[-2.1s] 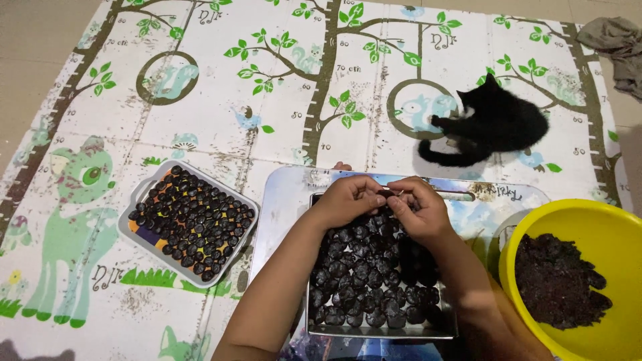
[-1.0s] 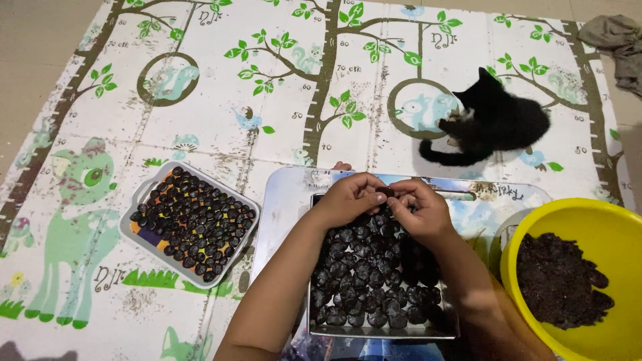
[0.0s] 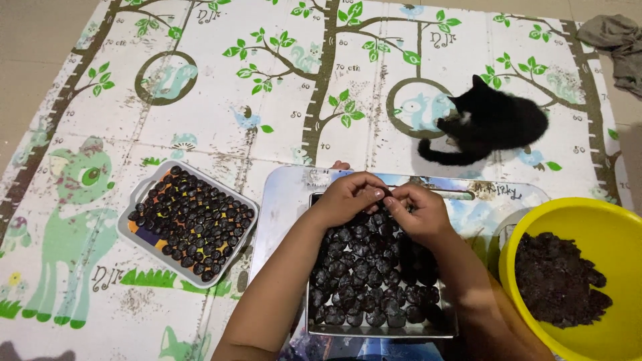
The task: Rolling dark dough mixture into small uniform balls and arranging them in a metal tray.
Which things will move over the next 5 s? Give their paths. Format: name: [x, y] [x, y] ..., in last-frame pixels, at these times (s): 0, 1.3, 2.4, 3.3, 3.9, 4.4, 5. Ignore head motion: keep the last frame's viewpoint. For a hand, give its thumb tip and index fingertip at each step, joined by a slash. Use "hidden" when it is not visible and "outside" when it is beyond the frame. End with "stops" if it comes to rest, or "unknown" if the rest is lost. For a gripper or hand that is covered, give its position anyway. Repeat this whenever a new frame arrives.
right hand: [390, 201]/[390, 199] [393, 199]/[390, 200] [392, 197]/[391, 186] [390, 201]/[388, 191] [391, 200]/[389, 190] [390, 202]/[388, 193] [395, 199]/[393, 191]

